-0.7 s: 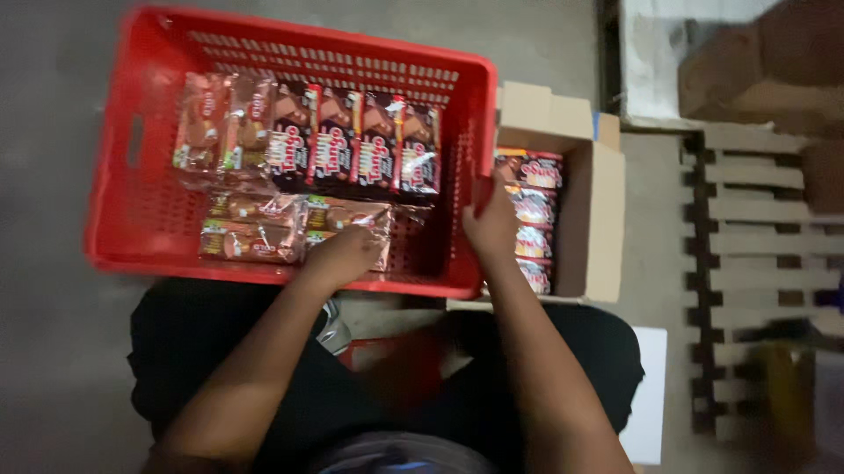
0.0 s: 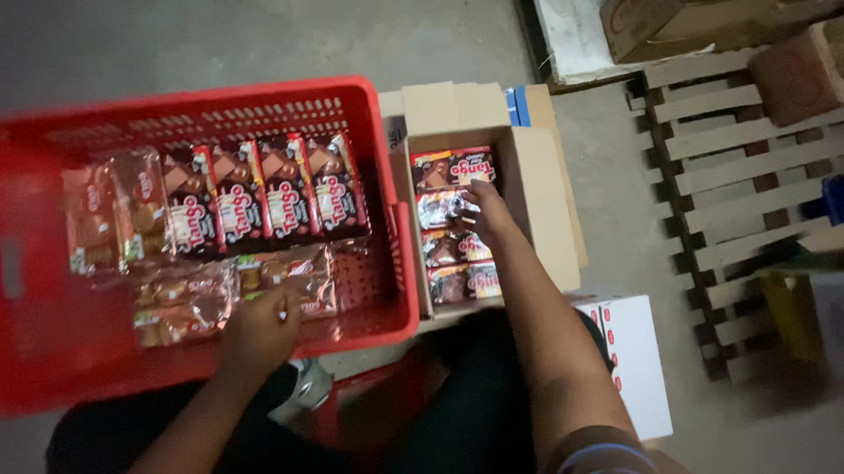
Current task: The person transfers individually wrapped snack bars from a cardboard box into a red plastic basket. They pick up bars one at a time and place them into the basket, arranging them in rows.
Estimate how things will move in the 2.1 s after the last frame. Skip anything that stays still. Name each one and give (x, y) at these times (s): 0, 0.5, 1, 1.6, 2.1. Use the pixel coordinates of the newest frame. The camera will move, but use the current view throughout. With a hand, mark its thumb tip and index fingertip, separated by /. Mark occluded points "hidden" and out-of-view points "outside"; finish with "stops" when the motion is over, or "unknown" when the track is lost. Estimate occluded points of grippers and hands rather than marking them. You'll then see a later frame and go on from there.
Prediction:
dark Tango wafer snack pack: (452, 169) (452, 165) (471, 161) (368, 316) (280, 374)
left hand: (294, 302)/(290, 314) (292, 305)/(300, 293) (294, 299)/(296, 312) (285, 331)/(284, 300) (225, 410)/(210, 386)
right hand: (471, 182)/(470, 183) (472, 164)/(482, 157) (493, 163)/(499, 160) (379, 355)/(344, 314) (390, 290)/(393, 266)

